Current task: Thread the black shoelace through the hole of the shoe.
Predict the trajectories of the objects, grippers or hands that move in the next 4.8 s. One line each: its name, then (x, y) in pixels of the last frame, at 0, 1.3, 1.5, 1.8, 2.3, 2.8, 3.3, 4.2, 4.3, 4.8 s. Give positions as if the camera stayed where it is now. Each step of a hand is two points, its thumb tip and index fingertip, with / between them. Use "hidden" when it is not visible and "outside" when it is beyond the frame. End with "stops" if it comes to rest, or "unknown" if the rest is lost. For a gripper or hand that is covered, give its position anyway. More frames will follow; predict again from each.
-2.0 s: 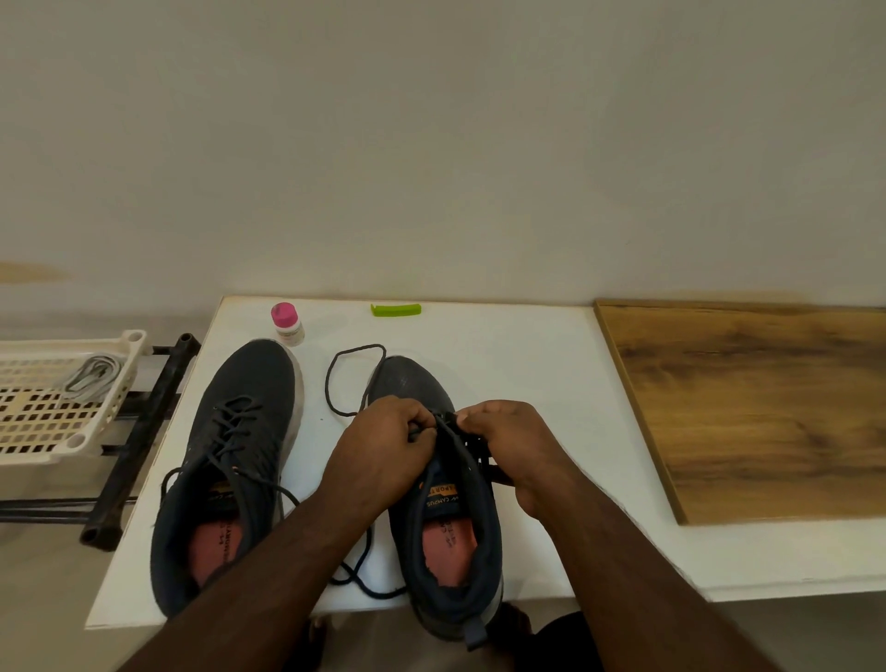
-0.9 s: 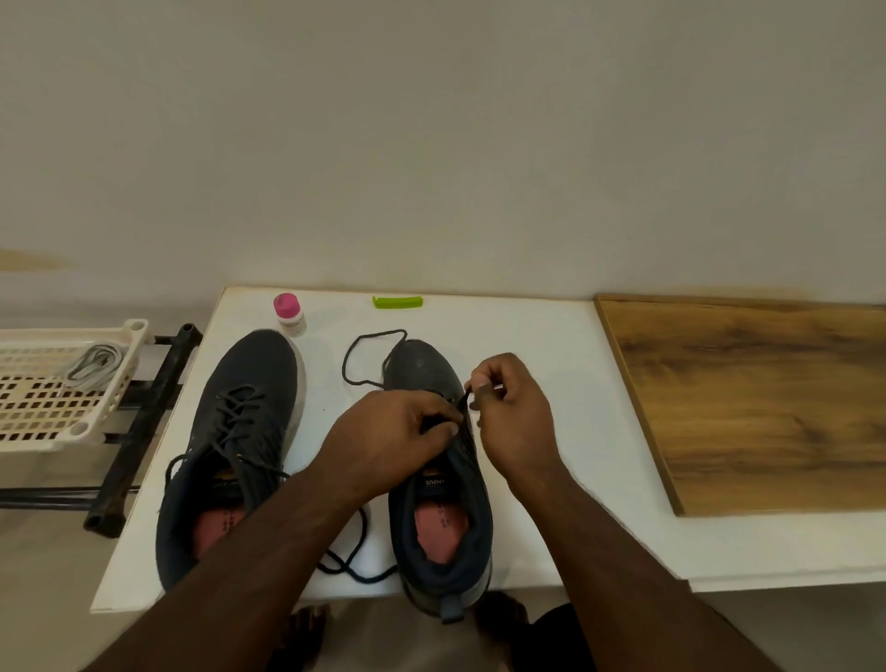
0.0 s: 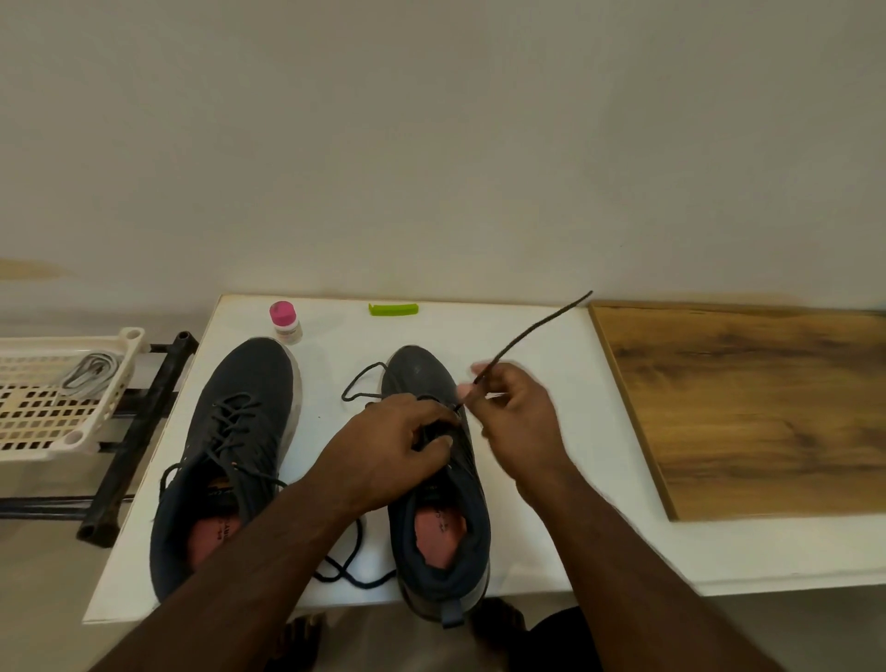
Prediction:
left hand: (449, 437)/(460, 415) (457, 438)/(465, 425) (454, 439)/(466, 430) (452, 436)/(461, 425) (414, 356)/(430, 349) (448, 397)/(434, 389) (404, 353)/(429, 353) (437, 419)/(405, 424) (442, 434)/(408, 429) (409, 422)/(412, 427)
right hand: (475, 372)/(474, 367) (493, 366)/(500, 349) (453, 407)/(449, 396) (505, 363)/(511, 352) (449, 415)/(441, 424) (490, 338)/(467, 349) (451, 414)/(417, 420) (482, 371)/(478, 352) (447, 396)/(440, 383) (441, 410)/(439, 416)

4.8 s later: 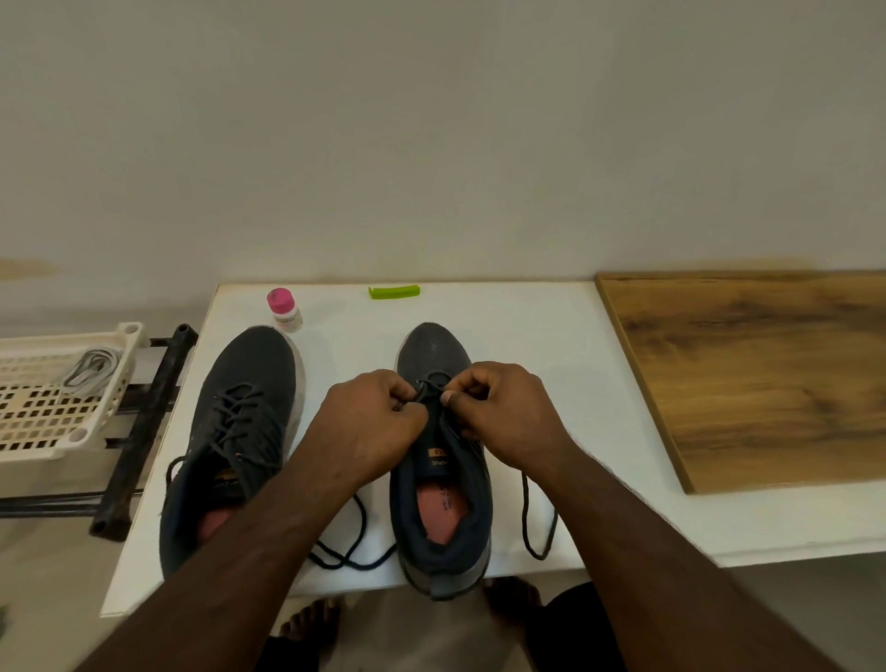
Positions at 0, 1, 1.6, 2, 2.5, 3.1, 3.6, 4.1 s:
black shoelace: (433, 391) (426, 390) (420, 391) (422, 390) (424, 390) (431, 394) (422, 393) (415, 396)
left hand: (414, 405)/(417, 410) (410, 396)/(411, 410) (401, 394)/(409, 409) (407, 394)/(415, 407) (407, 401)/(416, 408) (407, 400)/(417, 405) (382, 354)/(391, 353) (279, 303)/(296, 304)
right hand: (447, 392)/(445, 398) (429, 404)/(433, 410) (431, 401)/(423, 400) (432, 401)/(435, 402) (434, 403)/(434, 399) (405, 430)/(402, 413) (413, 427)/(410, 420) (416, 427)/(410, 420)

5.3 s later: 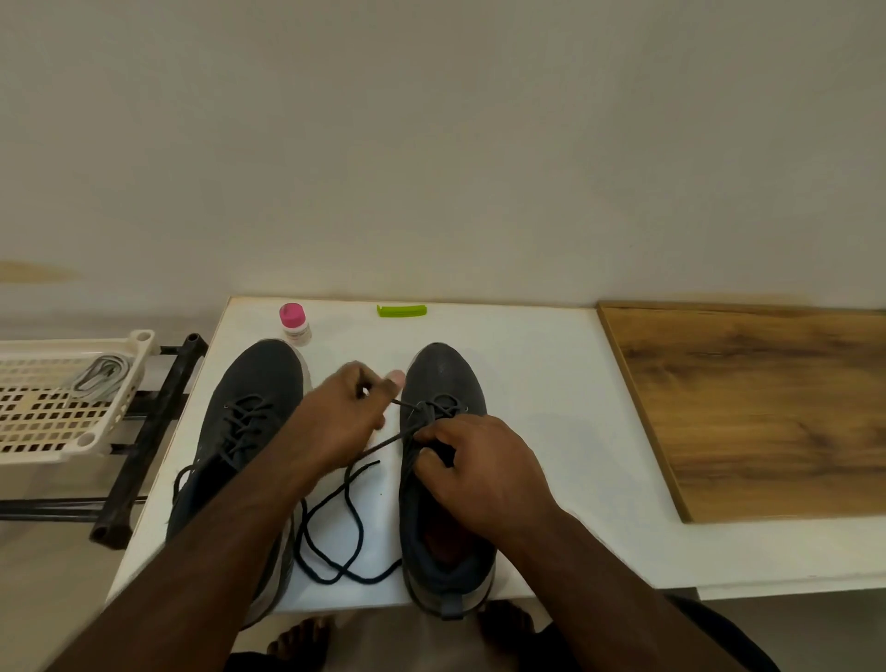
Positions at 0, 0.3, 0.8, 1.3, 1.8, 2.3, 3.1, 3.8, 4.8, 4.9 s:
dark grey sneaker: (446, 474) (447, 473) (446, 475) (450, 476) (451, 480) (460, 484) (461, 488) (459, 490) (452, 487) (451, 484)
black shoelace: (419, 420) (419, 418) (409, 440) (420, 425) (433, 419) (446, 423) (449, 430) (445, 436) (448, 425) (449, 422)
left hand: (400, 372)/(390, 402) (407, 354)/(417, 430) (381, 453)/(405, 461) (355, 433)/(359, 432) (404, 376)/(420, 353) (457, 424)/(462, 415) (461, 431)/(463, 437) (460, 429)/(456, 440) (459, 428)/(455, 420) (457, 428)/(454, 417)
right hand: (423, 446)/(413, 436) (424, 445)/(413, 437) (423, 439)/(413, 403) (451, 428)/(457, 393) (461, 434)/(461, 421) (487, 434)/(475, 437) (488, 440)/(477, 437) (487, 428)/(473, 436) (485, 417)/(473, 420) (488, 402)/(475, 405)

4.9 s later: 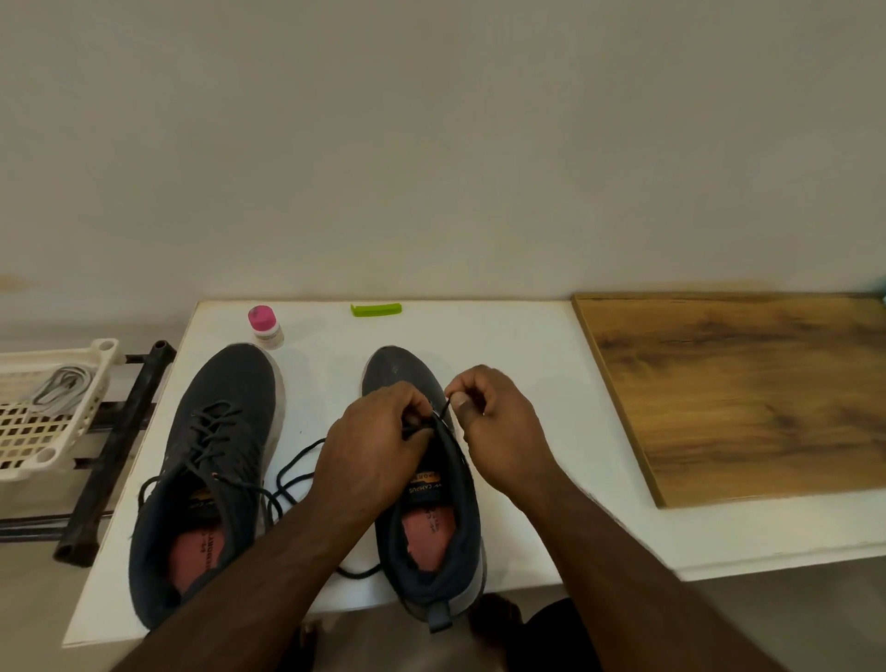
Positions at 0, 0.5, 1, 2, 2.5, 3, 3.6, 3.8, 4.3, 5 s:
dark grey sneaker: (424, 482) (433, 483) (438, 461) stops
black shoelace: (422, 420) (430, 417) (430, 402) (434, 404) (433, 402) (440, 402) (426, 412) (436, 404) (422, 411) (441, 401)
left hand: (430, 426)/(427, 415) (424, 413)/(384, 424) (429, 437)/(400, 420) (446, 447)/(466, 418) (436, 437)/(456, 416) (436, 437)/(458, 414) (408, 379)/(417, 367) (477, 431)/(476, 416) (390, 363)/(399, 354) (437, 406)/(429, 400)
right hand: (461, 398)/(448, 401) (458, 412)/(452, 416) (453, 392)/(449, 384) (452, 403)/(448, 395) (517, 333)/(520, 326) (503, 345)/(504, 330) (437, 403)/(437, 400) (490, 342)/(476, 343) (436, 407)/(406, 384) (467, 382)/(458, 386)

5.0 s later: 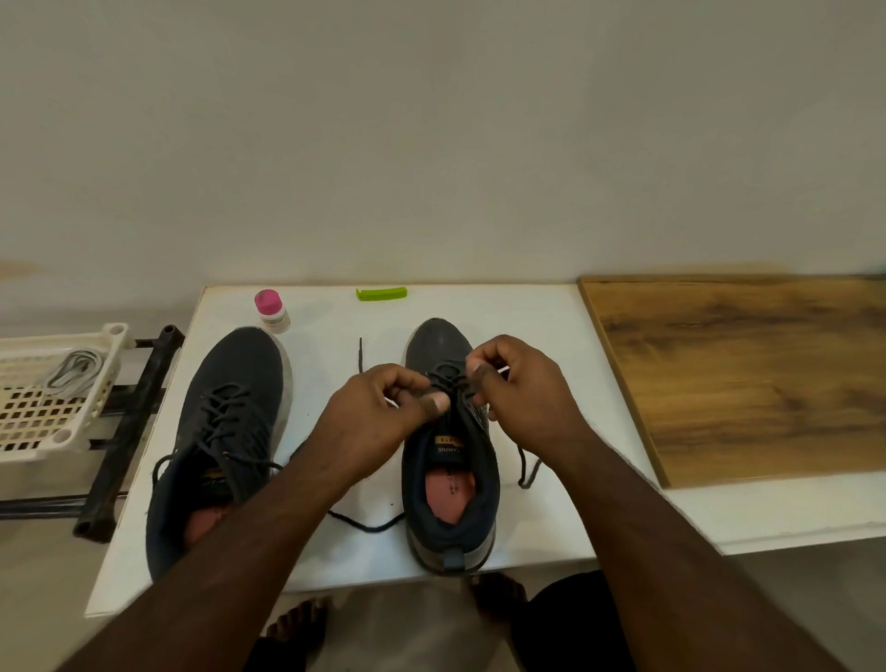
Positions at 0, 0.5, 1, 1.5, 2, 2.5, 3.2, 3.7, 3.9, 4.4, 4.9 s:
black shoelace: (447, 382) (437, 385) (432, 386) (433, 385) (433, 383) (433, 384) (440, 391) (433, 394) (433, 395) (433, 398) (419, 404)
left hand: (443, 387)/(435, 381) (415, 404)/(421, 413) (408, 404)/(418, 403) (411, 403)/(420, 401) (413, 395)/(423, 403) (414, 403)/(426, 399) (410, 392)/(421, 395) (404, 398)/(414, 402) (391, 382)/(398, 398) (410, 399)/(409, 415) (328, 311)/(339, 346)
right hand: (472, 364)/(464, 368) (446, 399)/(440, 397) (438, 397)/(438, 391) (442, 395)/(437, 390) (438, 403)/(432, 397) (440, 401)/(440, 391) (399, 458)/(407, 407) (402, 453)/(409, 411) stops

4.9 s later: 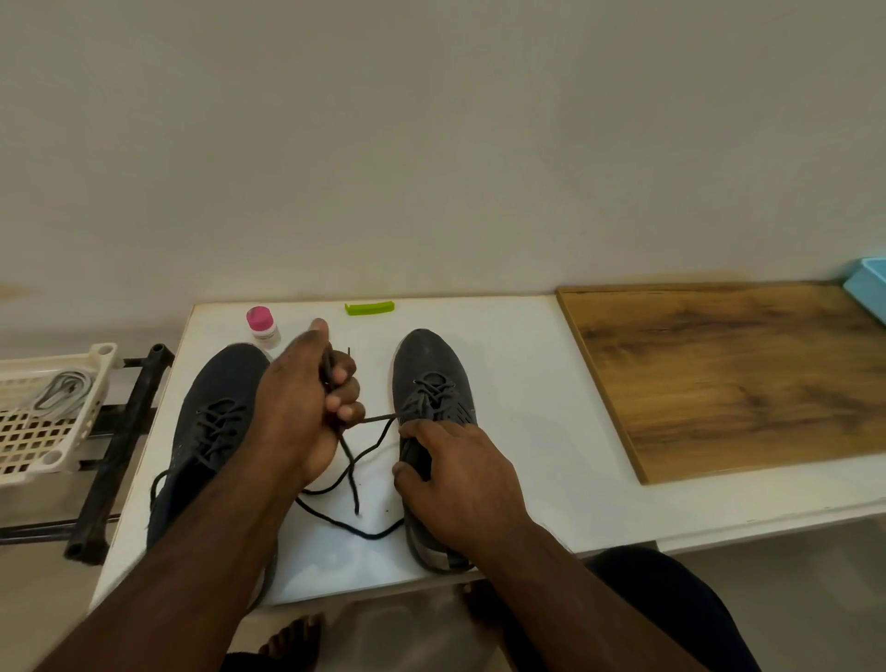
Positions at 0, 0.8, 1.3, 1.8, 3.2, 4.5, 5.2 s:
left hand: (324, 325)/(336, 358) (345, 394)/(336, 370) (350, 351)/(360, 346) (411, 370)/(428, 364) (432, 417)/(440, 423) (435, 419)/(432, 436) (433, 412)/(438, 424)
right hand: (399, 458)/(402, 418) (444, 420)/(455, 394) (447, 417)/(445, 414) (446, 416)/(448, 419) (457, 419)/(444, 410) (461, 415)/(442, 412) (450, 413)/(440, 414)

